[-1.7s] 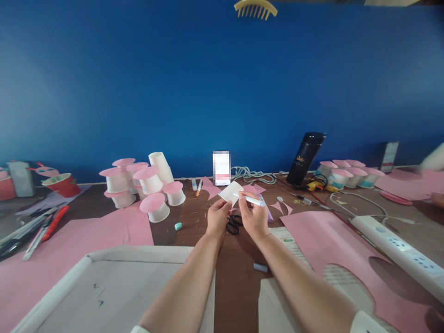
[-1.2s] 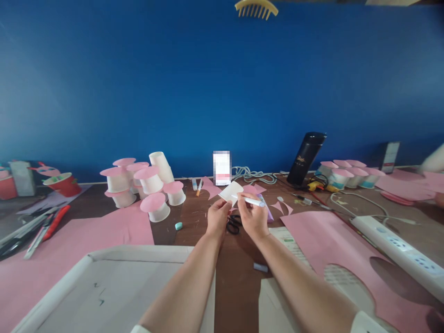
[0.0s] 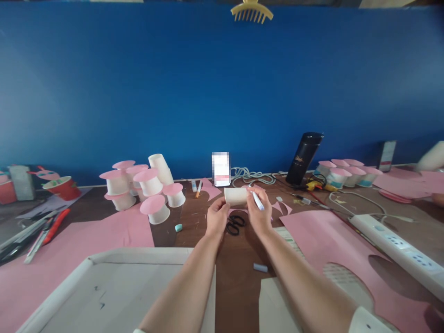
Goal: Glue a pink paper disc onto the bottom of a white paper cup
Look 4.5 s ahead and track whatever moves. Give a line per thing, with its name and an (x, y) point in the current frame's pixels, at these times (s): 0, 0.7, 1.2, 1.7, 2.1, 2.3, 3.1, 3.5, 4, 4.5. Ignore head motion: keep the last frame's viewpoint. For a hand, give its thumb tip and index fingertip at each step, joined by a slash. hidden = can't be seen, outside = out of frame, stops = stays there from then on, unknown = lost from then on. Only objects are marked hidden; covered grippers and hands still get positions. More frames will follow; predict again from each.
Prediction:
white paper cup: (235, 196) (236, 200) (227, 194) stops
left hand: (230, 204)/(232, 199) (233, 204)/(231, 205) (223, 199)/(221, 201) (223, 200)/(223, 201) stops
right hand: (249, 193)/(249, 189) (251, 192)/(250, 184) (238, 199)/(236, 195) stops

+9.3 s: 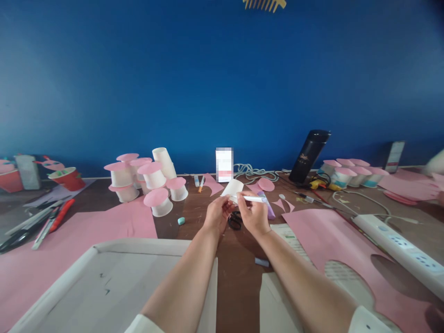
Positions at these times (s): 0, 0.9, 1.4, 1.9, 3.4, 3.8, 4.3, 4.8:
white paper cup: (232, 190) (226, 182) (226, 182) (235, 184) (230, 183) stops
right hand: (240, 195)/(238, 196) (250, 188)/(249, 186) (246, 190)/(246, 188) (246, 192)/(247, 191) (242, 196)/(237, 193) (241, 196)/(236, 194) (242, 196)/(238, 193) (243, 194)/(239, 191)

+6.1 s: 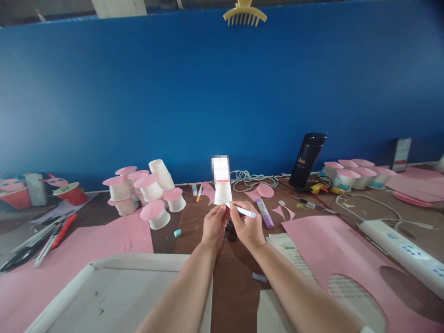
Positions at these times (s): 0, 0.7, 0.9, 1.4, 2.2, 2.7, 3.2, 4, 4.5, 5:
white paper cup: (223, 193) (224, 194) (223, 194) (224, 194) (223, 195) (215, 193) (217, 192) (218, 193) (223, 193) (234, 194)
white glue pen: (244, 211) (246, 210) (246, 210) (246, 210) (247, 211) (249, 209) (248, 210) (244, 212) (250, 208) (254, 206)
left hand: (228, 205)/(229, 205) (227, 205)/(228, 205) (227, 204)/(228, 206) (227, 205)/(228, 205) (224, 205)/(226, 205) (216, 204)/(216, 203) (217, 204)/(217, 203) (218, 204)/(217, 204) (222, 204)/(222, 207) (228, 207)/(228, 208)
right hand: (234, 206)/(231, 205) (236, 206)/(232, 203) (236, 206)/(232, 203) (236, 205)/(232, 202) (235, 206)/(232, 203) (239, 203)/(236, 199) (240, 204)/(236, 199) (236, 206)/(233, 201) (241, 201)/(241, 196) (244, 201)/(242, 197)

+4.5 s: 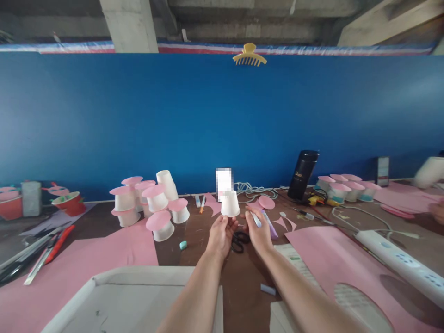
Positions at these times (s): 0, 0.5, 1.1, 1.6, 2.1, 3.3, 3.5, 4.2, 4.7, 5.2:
white paper cup: (230, 203) (239, 205) (235, 204) (229, 204) (231, 205) (233, 206) stops
right hand: (247, 211)/(246, 207) (249, 211)/(247, 208) (248, 211)/(245, 207) (252, 211)/(249, 206) (243, 218)/(240, 214) stops

